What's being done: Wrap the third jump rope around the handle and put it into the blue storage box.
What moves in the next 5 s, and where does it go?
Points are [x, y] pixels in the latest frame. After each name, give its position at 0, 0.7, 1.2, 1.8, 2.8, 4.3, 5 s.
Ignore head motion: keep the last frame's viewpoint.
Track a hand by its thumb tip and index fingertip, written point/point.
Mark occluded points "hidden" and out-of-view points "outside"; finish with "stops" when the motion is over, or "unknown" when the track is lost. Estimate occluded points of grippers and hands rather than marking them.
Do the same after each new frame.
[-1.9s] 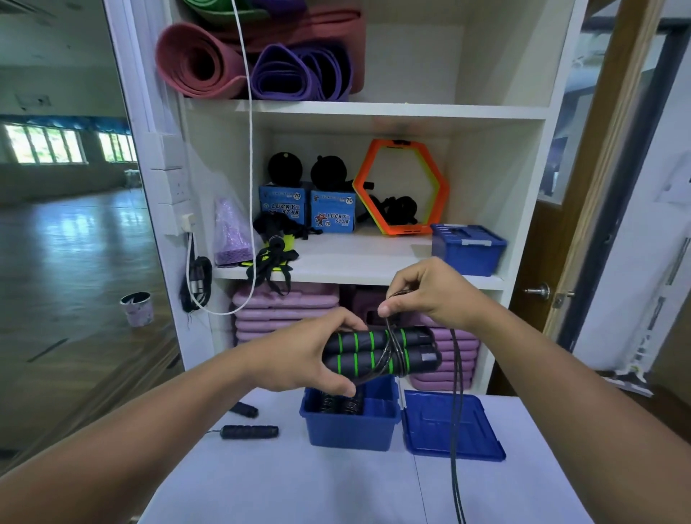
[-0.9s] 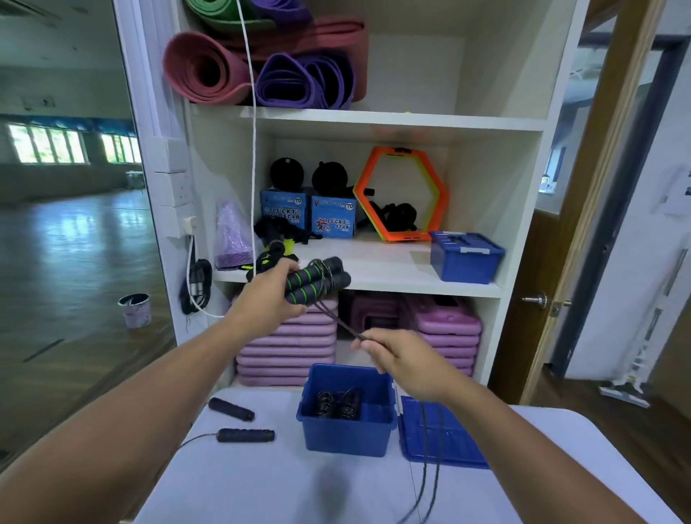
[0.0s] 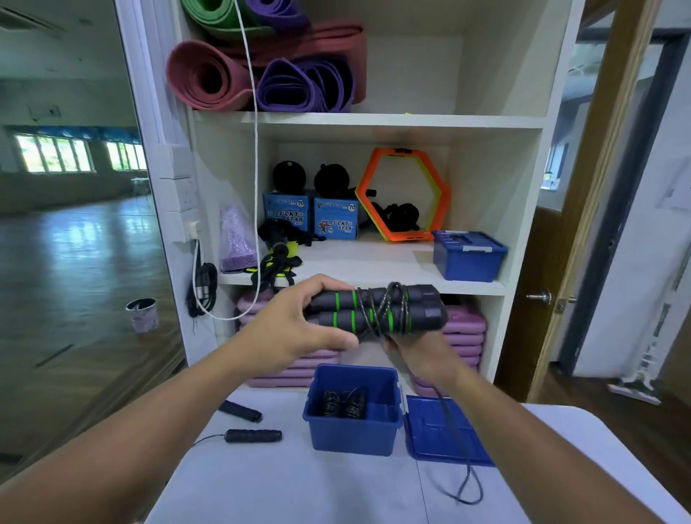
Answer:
jump rope with green-striped black handles: [376, 309] [329, 313] [377, 377] [364, 303] [386, 376] [350, 333] [377, 342]
left hand: [351, 347]/[351, 300] [324, 336]/[315, 296] [359, 405]/[360, 350] [351, 330]/[332, 300] [360, 396]/[353, 349] [345, 356]/[335, 321] [353, 360]/[351, 315]
right hand: [386, 333]/[382, 344] [361, 349]/[369, 360] [366, 327]/[377, 326] [372, 335]/[357, 347] [367, 304]/[370, 309] [382, 285]/[378, 285] [375, 331]/[372, 337]

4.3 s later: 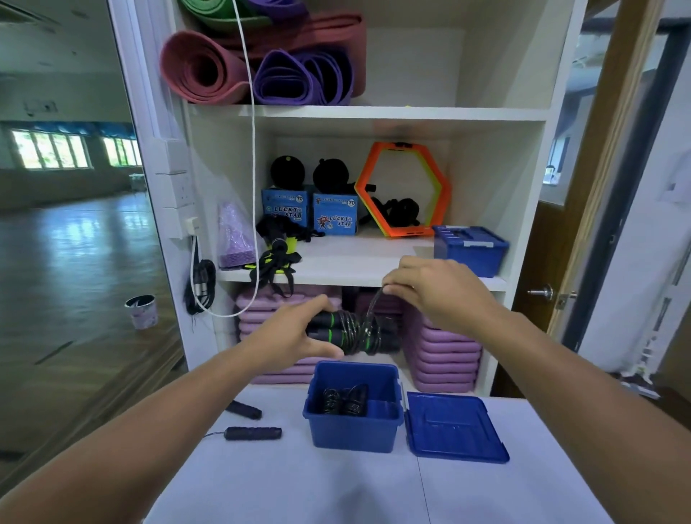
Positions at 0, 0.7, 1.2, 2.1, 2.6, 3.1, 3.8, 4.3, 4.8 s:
jump rope with green-striped black handles: [351, 332] [378, 341] [359, 293] [350, 289] [329, 276] [304, 270] [298, 274] [291, 280] [317, 285]
left hand: [345, 355]/[335, 319] [354, 360]/[351, 314] [354, 294]/[333, 286] [348, 303]/[350, 295] [332, 289]/[327, 286] [312, 277]/[318, 284] [311, 274]/[312, 279] [314, 282]/[305, 282] [342, 308]/[324, 287]
right hand: [384, 282]/[379, 283] [376, 330]/[372, 336] [362, 320]/[354, 335] [377, 288]/[370, 302] [390, 282]/[383, 301] [379, 298]/[373, 314] [384, 304]/[379, 322] [386, 304]/[382, 321] [411, 266]/[404, 282]

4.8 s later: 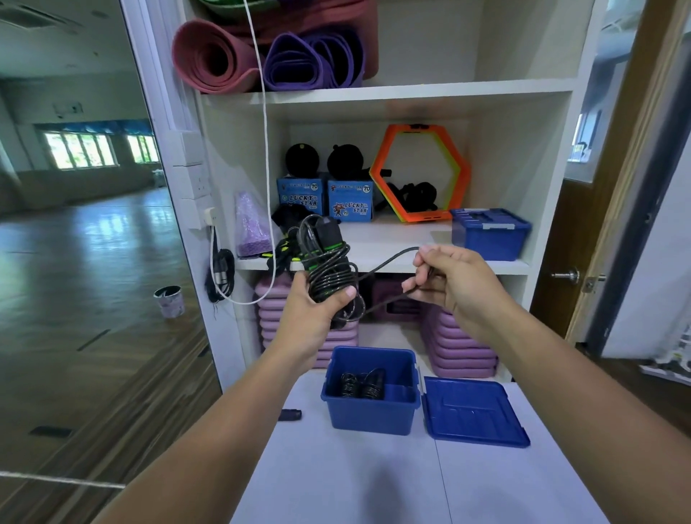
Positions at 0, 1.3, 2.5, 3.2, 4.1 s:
jump rope with green-striped black handles: [328, 269] [362, 316] [371, 322] [372, 301] [360, 283]
left hand: [354, 291]/[336, 271] [369, 349]/[360, 312] [357, 342]/[363, 292] [363, 322]/[365, 286] [361, 298]/[363, 285]
right hand: [422, 247]/[416, 263] [417, 278]/[408, 269] [390, 269]/[398, 285] [411, 318]/[407, 321] [395, 308]/[399, 320]

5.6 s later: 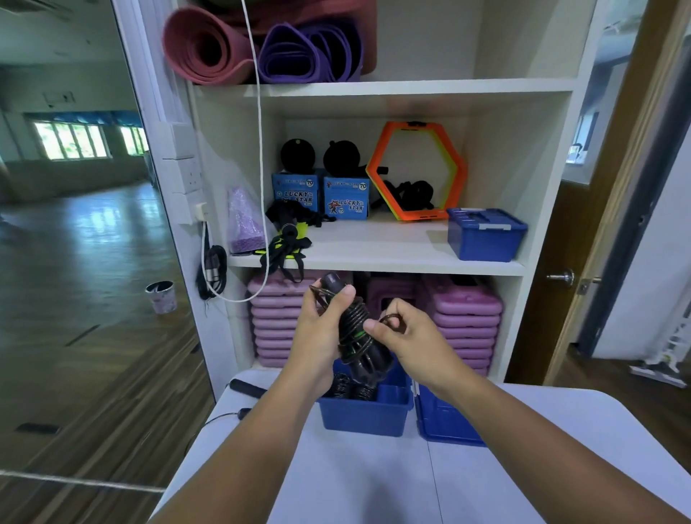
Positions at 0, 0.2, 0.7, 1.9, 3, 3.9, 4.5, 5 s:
jump rope with green-striped black handles: [353, 330] [336, 323] [333, 323] [331, 333] [338, 331] [339, 333] [353, 325] [360, 314]
left hand: [353, 288]/[345, 289] [326, 282]/[330, 292] [325, 280]/[351, 299] [342, 306]/[349, 291] [346, 294]/[344, 281] [314, 271]/[336, 281] [347, 297]/[339, 274] [337, 284]/[349, 266]
right hand: [364, 322]/[389, 334] [375, 333]/[379, 348] [359, 324]/[352, 313] [368, 268]/[369, 285] [362, 281]/[353, 288] [345, 290]/[339, 281] [361, 286]/[368, 275] [370, 278]/[376, 263]

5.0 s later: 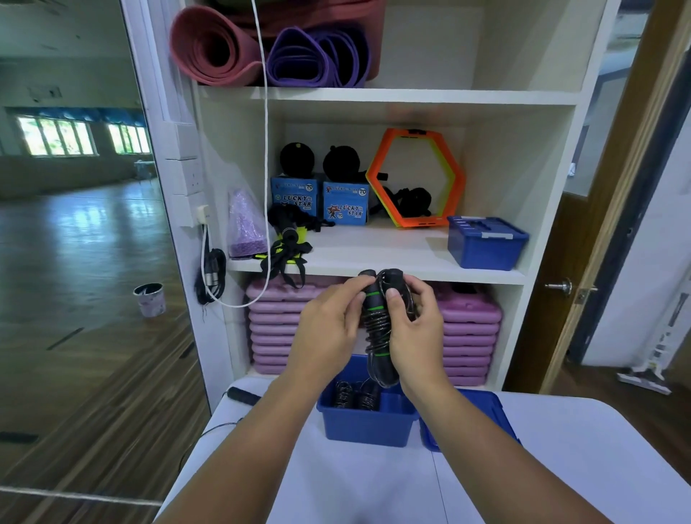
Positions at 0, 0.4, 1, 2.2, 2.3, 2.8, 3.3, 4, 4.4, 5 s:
jump rope with green-striped black handles: [381, 325] [389, 328] [384, 325] [373, 319] [367, 315] [341, 319] [343, 343] [393, 365] [389, 387] [389, 406]
left hand: [358, 294]/[371, 276] [368, 294]/[386, 278] [368, 303]/[381, 293] [373, 318]/[381, 298] [367, 317]/[372, 286] [335, 319]/[326, 296] [332, 335]/[328, 328] [341, 363]/[337, 362] [331, 382]/[326, 372] [322, 382]/[330, 381]
right hand: [391, 288]/[398, 273] [397, 293]/[407, 276] [398, 284]/[408, 268] [383, 284]/[377, 289] [385, 280]/[372, 285] [355, 316]/[362, 294] [349, 341]/[353, 330] [394, 355]/[402, 354] [391, 371]/[397, 370] [397, 395]/[393, 394]

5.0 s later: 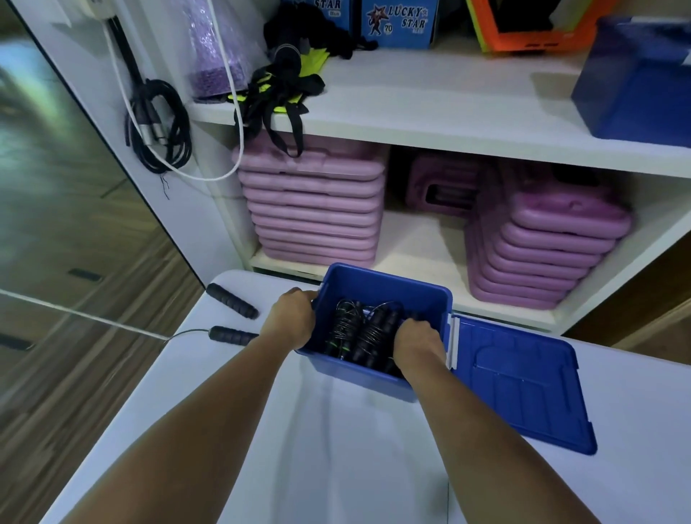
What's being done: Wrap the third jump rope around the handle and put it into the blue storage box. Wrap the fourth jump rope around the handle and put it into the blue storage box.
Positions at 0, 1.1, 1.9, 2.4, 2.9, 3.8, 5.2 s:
jump rope with blue-striped black handles: [233, 320] [233, 320] [226, 315] [165, 285] [119, 262] [87, 238] [230, 228]
left hand: [306, 307]/[321, 304] [217, 294]/[225, 287] [223, 299]/[233, 294] [169, 263]/[185, 272] [120, 226]/[155, 224] [138, 134]/[181, 179] [183, 231]/[209, 184]
right hand: [415, 341]/[410, 334] [238, 316]/[237, 318] [228, 336]/[237, 333] [198, 279]/[201, 278] [162, 218]/[189, 230] [144, 274]/[129, 235] [253, 205]/[245, 186]

